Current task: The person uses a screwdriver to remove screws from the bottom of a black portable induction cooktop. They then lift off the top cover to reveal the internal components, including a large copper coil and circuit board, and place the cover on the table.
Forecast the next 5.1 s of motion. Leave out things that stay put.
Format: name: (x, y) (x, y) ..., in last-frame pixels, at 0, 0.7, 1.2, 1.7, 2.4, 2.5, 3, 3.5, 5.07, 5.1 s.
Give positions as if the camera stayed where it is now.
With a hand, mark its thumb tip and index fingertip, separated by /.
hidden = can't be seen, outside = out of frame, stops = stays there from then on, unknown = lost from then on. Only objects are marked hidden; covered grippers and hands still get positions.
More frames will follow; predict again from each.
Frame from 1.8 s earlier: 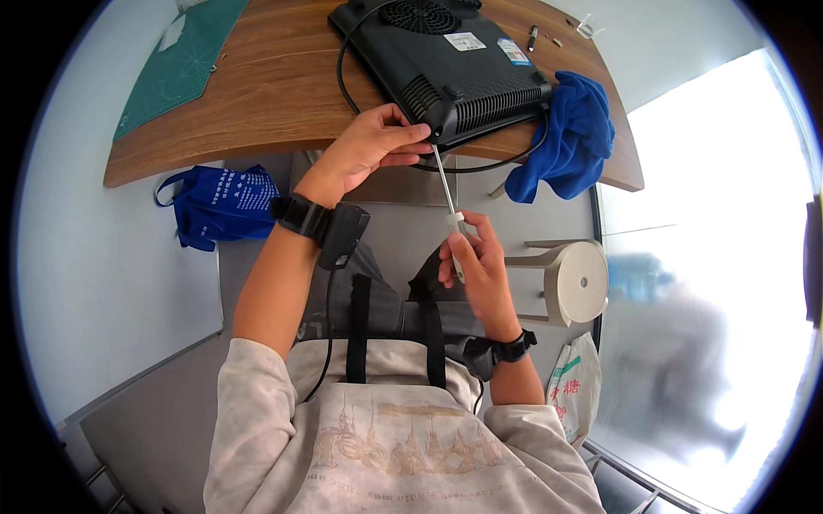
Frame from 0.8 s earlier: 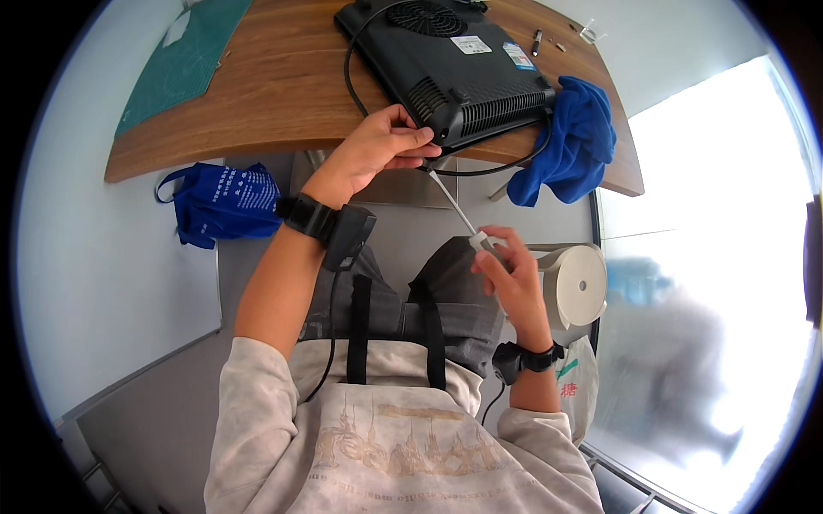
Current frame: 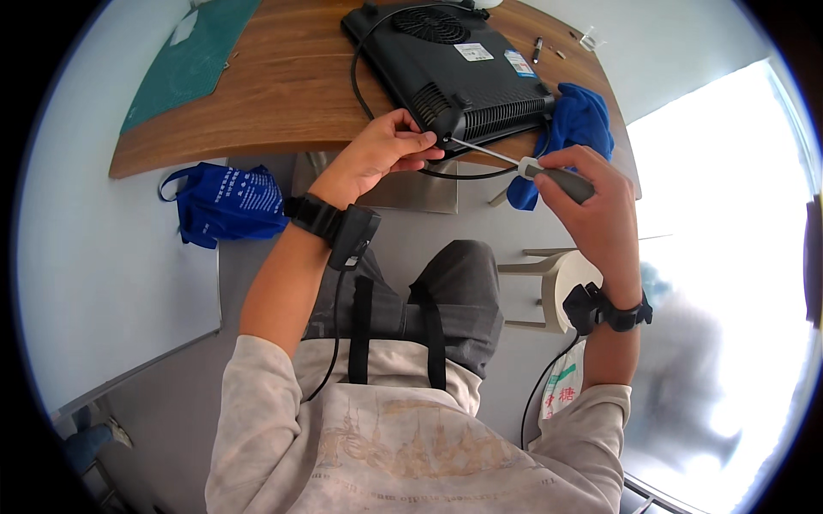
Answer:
screwdriver with grey and white handle: (529, 167) (519, 144) (508, 102) (507, 99) (516, 187) (506, 205) (547, 191) (568, 157) (530, 122) (531, 121)
left hand: (435, 133)/(423, 135) (436, 132)/(423, 136) (436, 132)/(424, 135) (436, 132)/(423, 134) (435, 132)/(422, 133) (435, 132)/(423, 132) (435, 125)/(424, 132) (350, 109)/(352, 105) (369, 73)/(359, 69) (368, 73)/(359, 70)
right hand: (543, 180)/(548, 166) (534, 129)/(548, 124) (518, 73)/(547, 60) (516, 79)/(538, 56) (529, 208)/(542, 178) (519, 225)/(527, 192) (524, 193)/(528, 201) (548, 153)/(545, 134) (496, 124)/(516, 101) (496, 124)/(517, 101)

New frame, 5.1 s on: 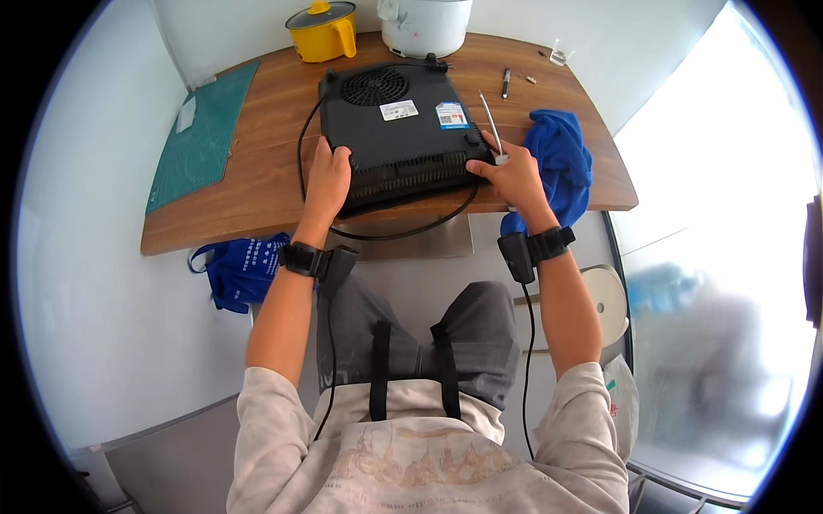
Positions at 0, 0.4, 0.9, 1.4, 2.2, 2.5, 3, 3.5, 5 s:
screwdriver with grey and white handle: (500, 154) (502, 155) (499, 164) (490, 168) (480, 173) (490, 169) (493, 162) (504, 164) (499, 195)
black induction cooktop base: (399, 131) (397, 129) (394, 131) (388, 128) (386, 130) (388, 129) (386, 130) (390, 131) (422, 113)
left hand: (342, 148)/(337, 144) (336, 154)/(331, 148) (331, 145)/(311, 131) (321, 150)/(302, 132) (325, 153)/(313, 138) (327, 153)/(315, 138) (330, 151)/(317, 134) (331, 153)/(316, 144) (372, 157)/(360, 138)
right hand: (466, 167)/(484, 137) (466, 164)/(480, 131) (462, 169)/(475, 137) (454, 175)/(468, 140) (453, 172)/(471, 142) (458, 171)/(470, 144) (462, 167)/(473, 136) (473, 161)/(490, 142) (507, 135)/(487, 144)

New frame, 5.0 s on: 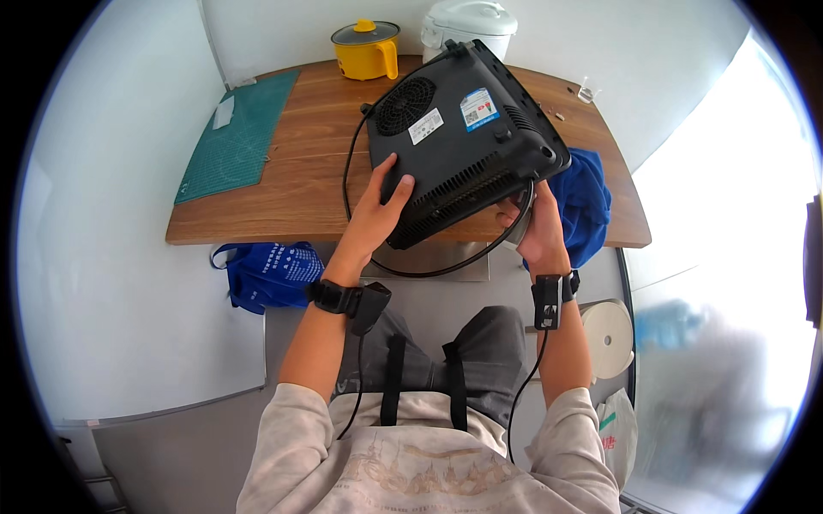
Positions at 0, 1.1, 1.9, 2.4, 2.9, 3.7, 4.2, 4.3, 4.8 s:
screwdriver with grey and white handle: (521, 222) (470, 155) (389, 213) (384, 217) (405, 214) (528, 172) (523, 171) (519, 176) (519, 176)
black induction cooktop base: (457, 141) (409, 110) (360, 231) (420, 220) (391, 230) (430, 229) (429, 229) (421, 157) (421, 157)
cooktop top cover with blue ring: (530, 105) (440, 110) (421, 142) (422, 146) stops
left hand: (409, 178)/(397, 159) (398, 152)/(434, 152) (326, 172)/(371, 187) (336, 182)/(360, 203) (333, 186)/(353, 195) (344, 190)/(342, 180) (343, 192)/(336, 182) (345, 192)/(337, 184) (346, 188)/(339, 175)
right hand: (532, 168)/(513, 175) (429, 170)/(444, 113) (376, 244)/(376, 181) (376, 243)/(380, 194) (408, 231)/(416, 197) (523, 188)/(524, 175) (517, 180)/(520, 166) (514, 171)/(519, 161) (487, 172)/(507, 158)

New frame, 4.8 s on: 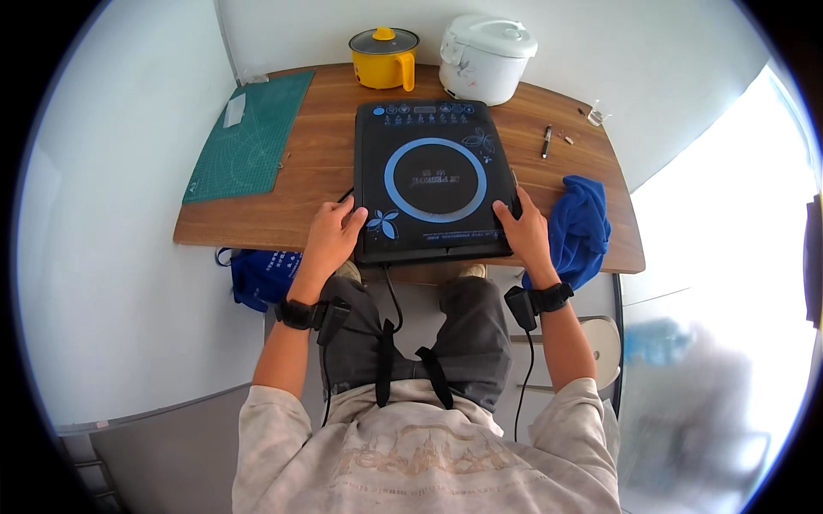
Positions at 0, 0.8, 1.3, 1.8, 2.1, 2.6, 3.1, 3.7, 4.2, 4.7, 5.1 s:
cooktop top cover with blue ring: (435, 177) (446, 162) (462, 113) (318, 130) (245, 206) (236, 219) (232, 207) (227, 169) (217, 156) (225, 194) (263, 190)
left hand: (362, 210)/(355, 194) (371, 188)/(358, 169) (329, 102)/(344, 81) (187, 239)/(222, 189) (197, 307)/(201, 282) (201, 296)/(205, 281) (200, 276)/(214, 268) (220, 228)/(231, 223) (231, 234)/(211, 209) (187, 257)/(186, 246) (205, 250)/(214, 235)
right hand: (496, 203)/(516, 188) (522, 191)/(526, 182) (556, 158)/(558, 148) (428, 170)/(460, 130) (315, 247)/(341, 195) (275, 273)/(281, 248) (263, 234)/(267, 219) (254, 183)/(258, 173) (208, 231)/(227, 202) (275, 246)/(273, 215) (359, 226)/(365, 211)

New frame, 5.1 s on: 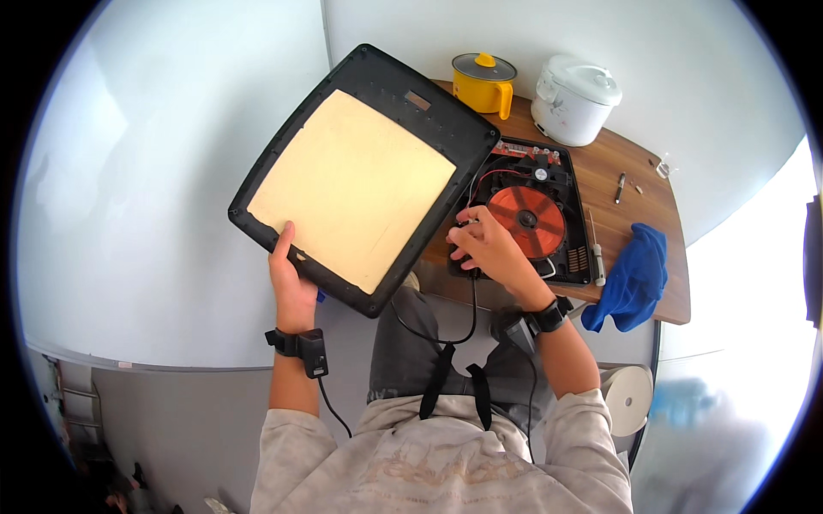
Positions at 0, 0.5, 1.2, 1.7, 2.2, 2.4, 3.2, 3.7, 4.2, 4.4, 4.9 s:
cooktop top cover with blue ring: (360, 180) (378, 180) (369, 178) (350, 179) (326, 171) (326, 166) (321, 163) (317, 162) (330, 162) stops
left hand: (289, 222)/(297, 212) (303, 221)/(320, 209) (312, 234)/(321, 217) (302, 234)/(315, 223) (294, 215)/(301, 208) (289, 206)/(295, 202) (281, 198)/(288, 207) (278, 205)/(276, 223) (350, 221)/(347, 233) (419, 245)/(414, 251) (480, 258)/(479, 240)
right hand: (451, 234)/(456, 222) (444, 225)/(445, 211) (440, 215)/(438, 201) (417, 199)/(415, 190) (380, 213)/(387, 193) (382, 227)/(383, 202) (487, 315)/(476, 296) (580, 328)/(575, 315) (585, 321)/(580, 309) (585, 312)/(580, 302) (592, 230)/(591, 226)

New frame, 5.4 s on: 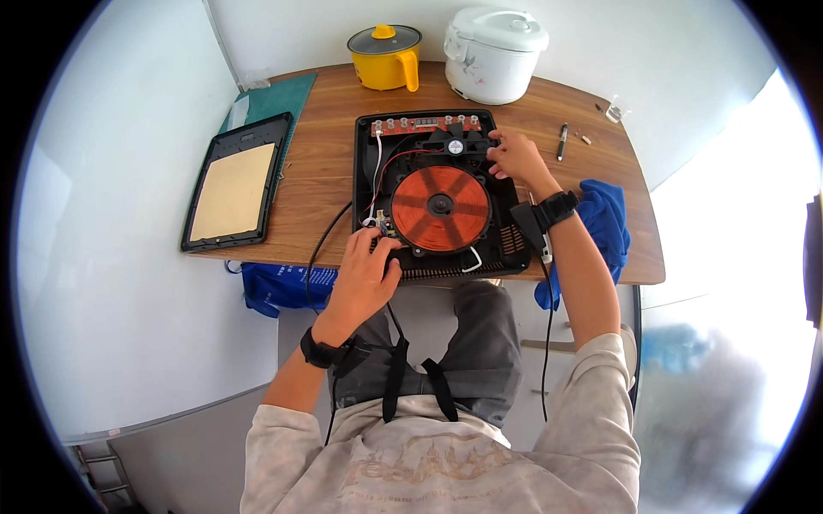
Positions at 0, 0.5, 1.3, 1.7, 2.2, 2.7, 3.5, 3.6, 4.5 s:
black cooling fan with bracket: (455, 146) (457, 143) (462, 140) (469, 155) stops
left hand: (393, 262)/(395, 246) (394, 263)/(397, 248) (394, 262)/(393, 247) (387, 265)/(380, 245) (367, 267)/(357, 237) (366, 266)/(366, 238) (340, 255)/(342, 232) (339, 254)/(342, 233) (359, 256)/(357, 232)
right hand: (489, 152)/(489, 137) (497, 143)/(489, 133) (511, 142)/(502, 131) (513, 158)/(505, 150) (526, 173)/(524, 165) (512, 244)/(517, 228) (492, 270)/(501, 242) (493, 269)/(500, 242) (517, 258)/(514, 242)

